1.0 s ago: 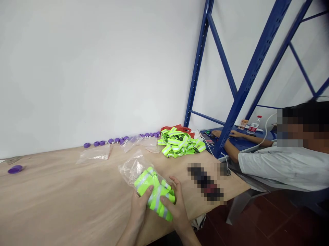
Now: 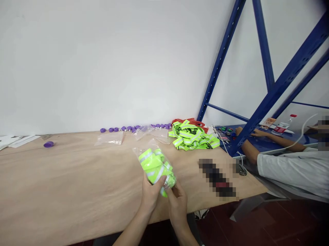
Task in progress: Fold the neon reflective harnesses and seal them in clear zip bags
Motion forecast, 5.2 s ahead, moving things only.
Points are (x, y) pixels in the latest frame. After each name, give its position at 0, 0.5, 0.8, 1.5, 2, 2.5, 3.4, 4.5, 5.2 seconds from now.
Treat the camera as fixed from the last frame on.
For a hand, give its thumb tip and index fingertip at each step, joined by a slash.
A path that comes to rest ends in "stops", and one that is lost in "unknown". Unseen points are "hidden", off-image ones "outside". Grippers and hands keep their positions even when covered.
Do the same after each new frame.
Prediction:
folded neon reflective harness: (157, 169) (153, 166) (150, 166) (146, 175) (155, 185) (157, 204) (160, 201) (140, 150) (142, 143)
clear zip bag: (154, 166) (153, 166) (151, 167) (147, 178) (156, 185) (157, 201) (160, 199) (142, 151) (143, 145)
left hand: (165, 174)/(157, 167) (165, 178)/(156, 170) (164, 178)/(158, 172) (152, 184)/(152, 178) (136, 177)/(150, 198) (154, 176)/(155, 176) (150, 173)/(150, 179) (142, 156)/(145, 157) (145, 156)/(149, 149)
right hand: (165, 182)/(165, 173) (163, 181)/(164, 175) (161, 181)/(156, 177) (165, 191)/(157, 179) (165, 188)/(160, 186) (165, 174)/(161, 178) (165, 173)/(163, 175) (182, 153)/(182, 150) (190, 111)/(191, 117)

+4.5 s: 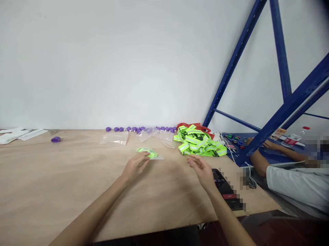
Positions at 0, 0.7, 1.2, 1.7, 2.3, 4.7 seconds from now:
folded neon reflective harness: (147, 153) (148, 146) (137, 147) (136, 152) stops
clear zip bag: (149, 154) (149, 147) (138, 148) (136, 153) stops
neon reflective harness with black buckles: hidden (195, 135) (219, 78) (176, 134) (157, 151) (111, 187)
left hand: (149, 160)/(151, 161) (149, 158)/(154, 151) (141, 157)/(144, 152) (169, 157)/(168, 144) (119, 135)/(119, 136) outside
right hand: (190, 159)/(189, 156) (198, 117)/(198, 123) (223, 45)/(225, 55) (167, 89)/(176, 100) (199, 108)/(194, 115) (192, 150)/(191, 151)

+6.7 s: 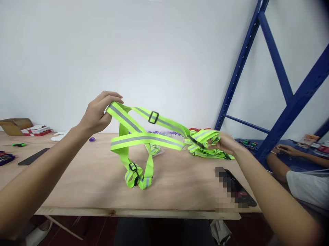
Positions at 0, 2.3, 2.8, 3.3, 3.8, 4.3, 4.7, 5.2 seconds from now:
neon reflective harness with black buckles: (152, 140) (157, 174) (160, 175) (166, 179) (161, 168) (157, 168) (160, 168) (163, 173)
left hand: (113, 109)/(123, 104) (125, 154)/(122, 152) (127, 171)/(124, 165) (105, 163)/(105, 164) (94, 163)/(93, 166) (184, 178)/(185, 173) (202, 185)/(198, 178) (155, 167)/(157, 161)

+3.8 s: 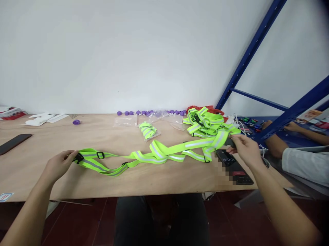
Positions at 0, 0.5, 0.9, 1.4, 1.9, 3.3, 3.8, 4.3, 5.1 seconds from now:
neon reflective harness with black buckles: (157, 154) (153, 154) (156, 153) (160, 158) (153, 156) (152, 148) (167, 147) (177, 120) (182, 108)
left hand: (77, 152)/(78, 155) (183, 166)/(184, 159) (201, 167)/(196, 160) (150, 152)/(153, 145) (149, 143)/(154, 143) (155, 93)/(153, 96) (133, 104)/(127, 111) (132, 71)/(123, 87) (153, 19)/outside
right hand: (228, 135)/(229, 137) (210, 131)/(213, 128) (221, 124)/(223, 121) (204, 146)/(202, 143) (172, 163)/(172, 152) (172, 151)/(164, 135) (198, 101)/(198, 104) (227, 42)/(205, 75) (258, 9)/(210, 44)

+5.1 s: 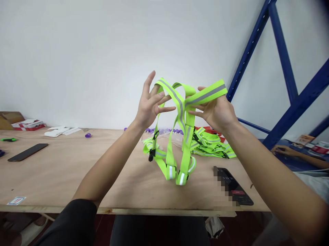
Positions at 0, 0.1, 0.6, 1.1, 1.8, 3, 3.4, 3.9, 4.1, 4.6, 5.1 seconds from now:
neon reflective harness with black buckles: (179, 126) (175, 123) (178, 124) (179, 122) (162, 185) (146, 147) (151, 160) (159, 152) (161, 150) (166, 163) (168, 166)
left hand: (164, 87)/(156, 70) (170, 93)/(158, 68) (166, 93)/(164, 82) (149, 93)/(150, 89) (140, 183)/(140, 182) (121, 151)/(125, 152) (129, 118)/(130, 116) (143, 114)/(147, 115) (152, 111)/(156, 115) (159, 127)/(164, 138) (160, 130)/(166, 145)
right hand: (212, 83)/(195, 92) (213, 83)/(189, 96) (205, 87)/(196, 92) (204, 98)/(192, 98) (194, 190)/(193, 200) (171, 110)/(170, 109) (188, 122)/(190, 125) (192, 143)/(203, 145) (190, 142)/(196, 144) (190, 152)/(181, 148) (193, 156)/(197, 158)

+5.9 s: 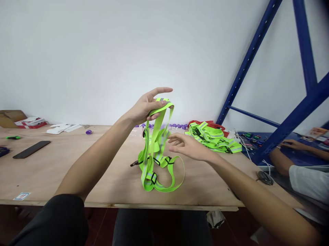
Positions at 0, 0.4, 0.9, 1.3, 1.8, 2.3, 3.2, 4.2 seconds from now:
neon reflective harness with black buckles: (157, 147) (160, 146) (166, 143) (163, 139) (169, 123) (164, 150) (170, 143) (157, 129)
left hand: (167, 103)/(172, 91) (168, 101)/(172, 93) (149, 124)/(155, 110) (146, 112)/(149, 102) (148, 81)/(148, 80) (144, 100)/(143, 102) (134, 99)/(134, 101) (132, 63)/(127, 63)
right hand: (169, 147)/(168, 140) (163, 131)/(172, 138) (198, 115)/(201, 121) (196, 103)/(205, 109) (215, 72)/(227, 86) unknown

